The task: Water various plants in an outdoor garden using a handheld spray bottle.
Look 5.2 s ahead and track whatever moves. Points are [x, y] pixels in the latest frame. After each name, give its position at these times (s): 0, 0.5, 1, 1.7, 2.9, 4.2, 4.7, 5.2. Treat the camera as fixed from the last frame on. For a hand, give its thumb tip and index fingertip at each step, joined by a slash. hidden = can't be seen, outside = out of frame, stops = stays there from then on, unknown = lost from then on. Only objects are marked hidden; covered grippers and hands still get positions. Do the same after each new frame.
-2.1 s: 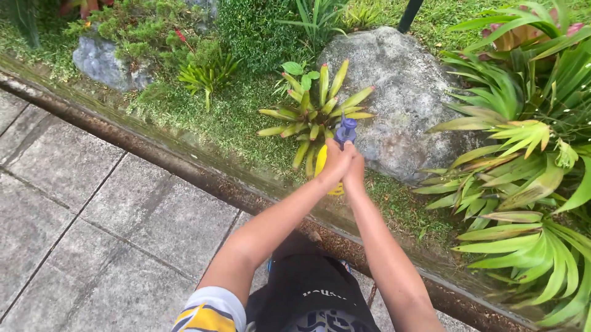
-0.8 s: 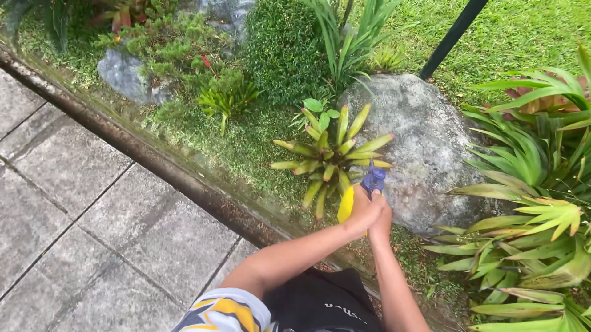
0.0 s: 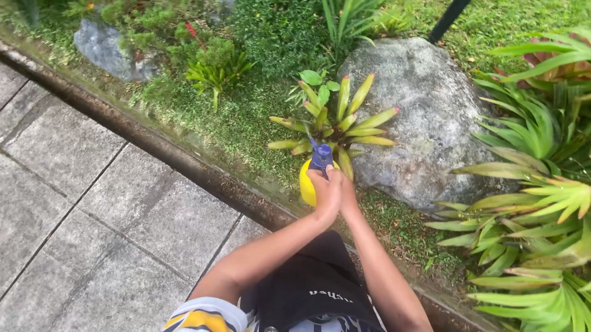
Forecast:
yellow spray bottle with blue pump head: [317, 175] [384, 197] [493, 261] [544, 257] [419, 208] [405, 136] [405, 147] [407, 148]
left hand: [332, 168]/[323, 171] [398, 202]/[387, 198] [497, 277]/[495, 260] [554, 273]/[535, 264] [435, 205]/[424, 205] [416, 139]/[400, 141] [433, 160]/[406, 150] [428, 163]/[401, 151]
right hand: [329, 169]/[327, 180] [394, 199]/[379, 204] [501, 270]/[477, 261] [542, 267]/[522, 263] [423, 206]/[415, 214] [407, 147]/[403, 149] [420, 124]/[416, 134] [429, 131]/[424, 149]

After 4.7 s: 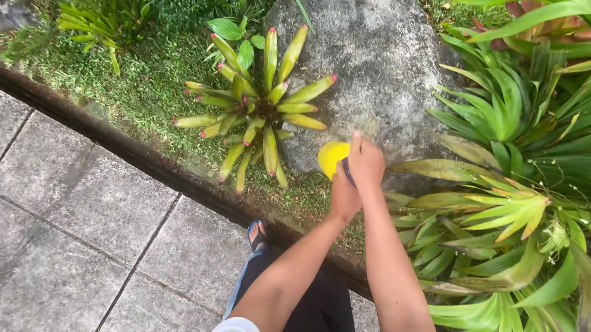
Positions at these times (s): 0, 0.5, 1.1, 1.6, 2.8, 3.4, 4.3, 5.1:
yellow spray bottle with blue pump head: [339, 161] [344, 161] [336, 147] [335, 156] [326, 166] [336, 158] [343, 150] [337, 161]
left hand: [374, 182]/[345, 162] [371, 181]/[341, 160] [339, 159]/[349, 156] [363, 173]/[330, 154] [359, 178]/[336, 157] [364, 171]/[330, 154] [367, 165]/[340, 149] [367, 178]/[346, 153]
right hand: [357, 133]/[357, 142] [368, 144]/[364, 165] [344, 148]/[344, 142] [345, 147]/[345, 159] [345, 142]/[349, 156] [358, 147]/[357, 162] [373, 138]/[369, 153] [364, 142]/[358, 159]

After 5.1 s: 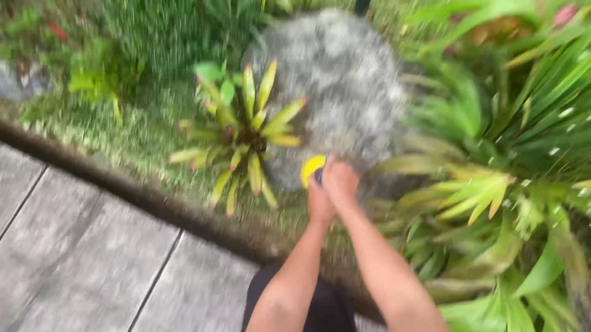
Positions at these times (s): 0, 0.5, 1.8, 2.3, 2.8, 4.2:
yellow spray bottle with blue pump head: [316, 172] [317, 168] [310, 173] [320, 157] [313, 159] [309, 159]
left hand: [344, 185]/[323, 165] [341, 177]/[317, 167] [340, 180]/[313, 171] [341, 166]/[312, 156] [337, 169]/[311, 156] [329, 168]/[316, 152]
right hand: [335, 152]/[334, 170] [329, 160]/[330, 177] [330, 146]/[331, 164] [341, 140]/[339, 159] [333, 138]/[330, 154] [331, 142]/[328, 159]

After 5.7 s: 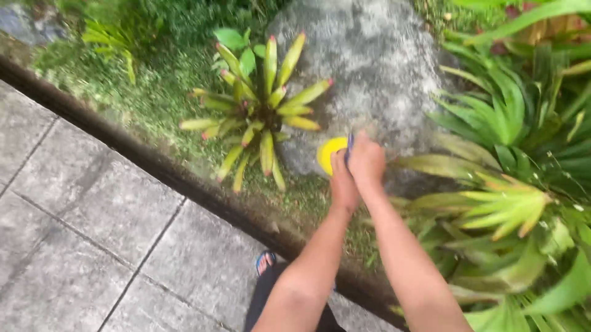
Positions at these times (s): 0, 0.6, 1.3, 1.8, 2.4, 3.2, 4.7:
yellow spray bottle with blue pump head: [336, 155] [341, 158] [338, 166] [333, 163] [330, 162] [354, 181] [270, 260]
left hand: [358, 167]/[344, 149] [365, 169]/[350, 150] [370, 176]/[346, 157] [362, 171]/[340, 154] [359, 170]/[337, 153] [336, 204]/[328, 191] [290, 281]/[276, 250]
right hand: [361, 133]/[356, 151] [368, 132]/[363, 149] [361, 132]/[360, 148] [351, 131]/[352, 146] [353, 130]/[352, 146] [368, 191]/[350, 200] [279, 245]/[277, 252]

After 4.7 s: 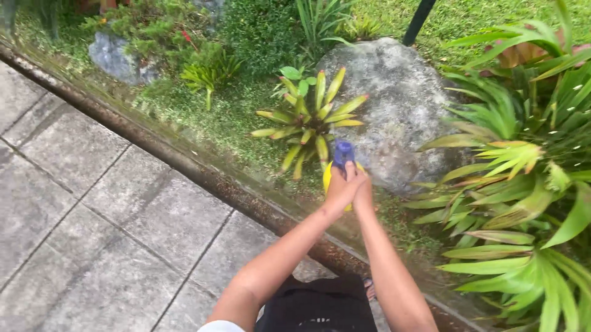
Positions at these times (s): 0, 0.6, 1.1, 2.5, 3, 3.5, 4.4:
yellow spray bottle with blue pump head: [343, 173] [280, 171] [310, 180] [317, 189] [356, 235] [515, 306] outside
left hand: [362, 173]/[347, 166] [299, 169]/[292, 167] [325, 183]/[314, 179] [331, 198]/[321, 192] [382, 242]/[369, 230] outside/[512, 311] outside
right hand: [348, 162]/[343, 176] [297, 164]/[289, 177] [320, 173]/[314, 183] [330, 186]/[321, 191] [369, 227]/[361, 236] [524, 312]/[497, 315] outside

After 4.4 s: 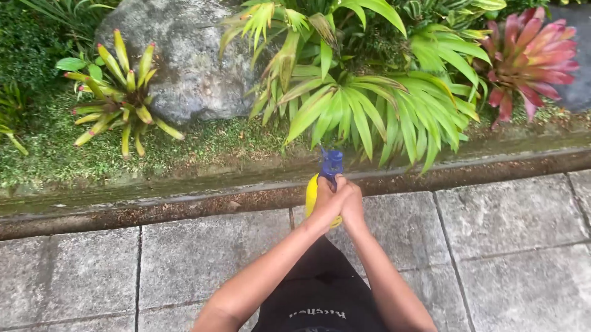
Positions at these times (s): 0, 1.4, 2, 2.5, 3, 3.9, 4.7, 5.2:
yellow spray bottle with blue pump head: [325, 187] [473, 153] [474, 133] [527, 141] [548, 167] [481, 189] [518, 135] [484, 113]
left hand: [350, 186]/[336, 182] [510, 140]/[483, 142] [509, 116]/[488, 123] [564, 126]/[539, 129] [585, 151]/[561, 152] [512, 168]/[486, 175] [548, 117]/[517, 120] [509, 100]/[482, 104]
right hand: [338, 177]/[333, 189] [489, 136]/[476, 149] [493, 119]/[482, 130] [552, 123]/[537, 128] [555, 153]/[542, 160] [487, 166]/[482, 178] [540, 113]/[527, 130] [498, 94]/[487, 112]

